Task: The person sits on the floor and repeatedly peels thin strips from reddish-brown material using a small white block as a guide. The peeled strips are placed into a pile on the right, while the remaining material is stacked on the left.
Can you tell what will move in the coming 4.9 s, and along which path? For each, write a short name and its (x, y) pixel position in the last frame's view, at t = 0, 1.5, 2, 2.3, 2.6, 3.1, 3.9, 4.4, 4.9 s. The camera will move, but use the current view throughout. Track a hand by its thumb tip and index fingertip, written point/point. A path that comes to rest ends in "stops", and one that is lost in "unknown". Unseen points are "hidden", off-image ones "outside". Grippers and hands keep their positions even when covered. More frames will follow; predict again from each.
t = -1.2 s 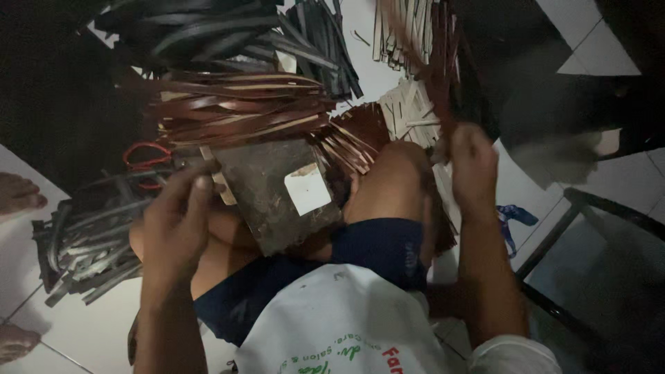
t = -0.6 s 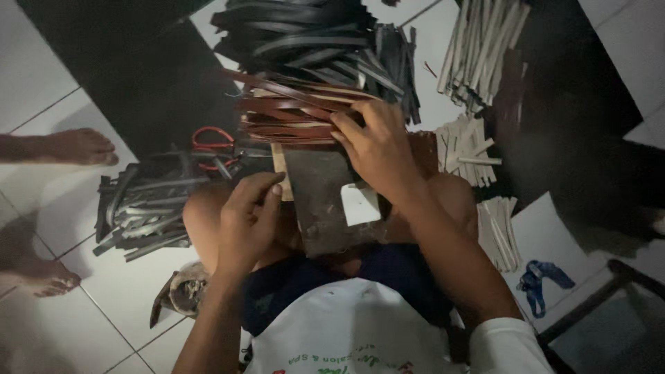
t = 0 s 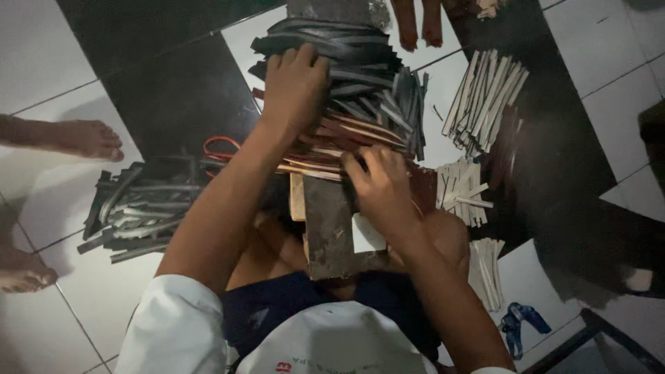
reddish-brown strip: (327, 117) (327, 117) (321, 114) (325, 117) (328, 164) (334, 230) (334, 229) (338, 232) (339, 232)
left hand: (331, 63)/(336, 49) (333, 257)/(346, 235) (332, 258)/(335, 234) (328, 252)/(328, 226) (322, 255)/(322, 227) (316, 254)/(313, 232) (314, 244)/(314, 224) (313, 251)/(315, 228) (314, 256)/(321, 229)
right hand: (359, 169)/(347, 153) (389, 243)/(393, 234) (317, 119)/(321, 108) (332, 117)/(338, 115) (389, 188)/(393, 175) (356, 240)/(356, 236) (352, 236)/(352, 232) (362, 239)/(370, 236) (359, 240)/(370, 235)

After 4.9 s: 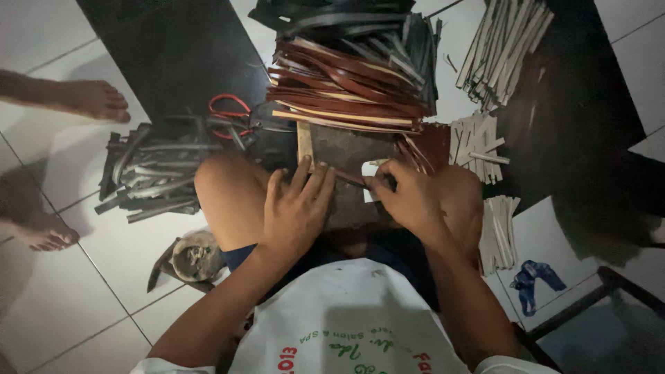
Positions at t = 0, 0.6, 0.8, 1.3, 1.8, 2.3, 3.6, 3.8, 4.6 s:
left hand: (322, 195)/(328, 167) (320, 190)/(329, 168) (319, 177)/(330, 161) (317, 201)/(328, 161) (318, 191)/(332, 170) (344, 200)/(344, 173) (338, 197)/(350, 173) (344, 197)/(349, 173) (333, 199)/(342, 174)

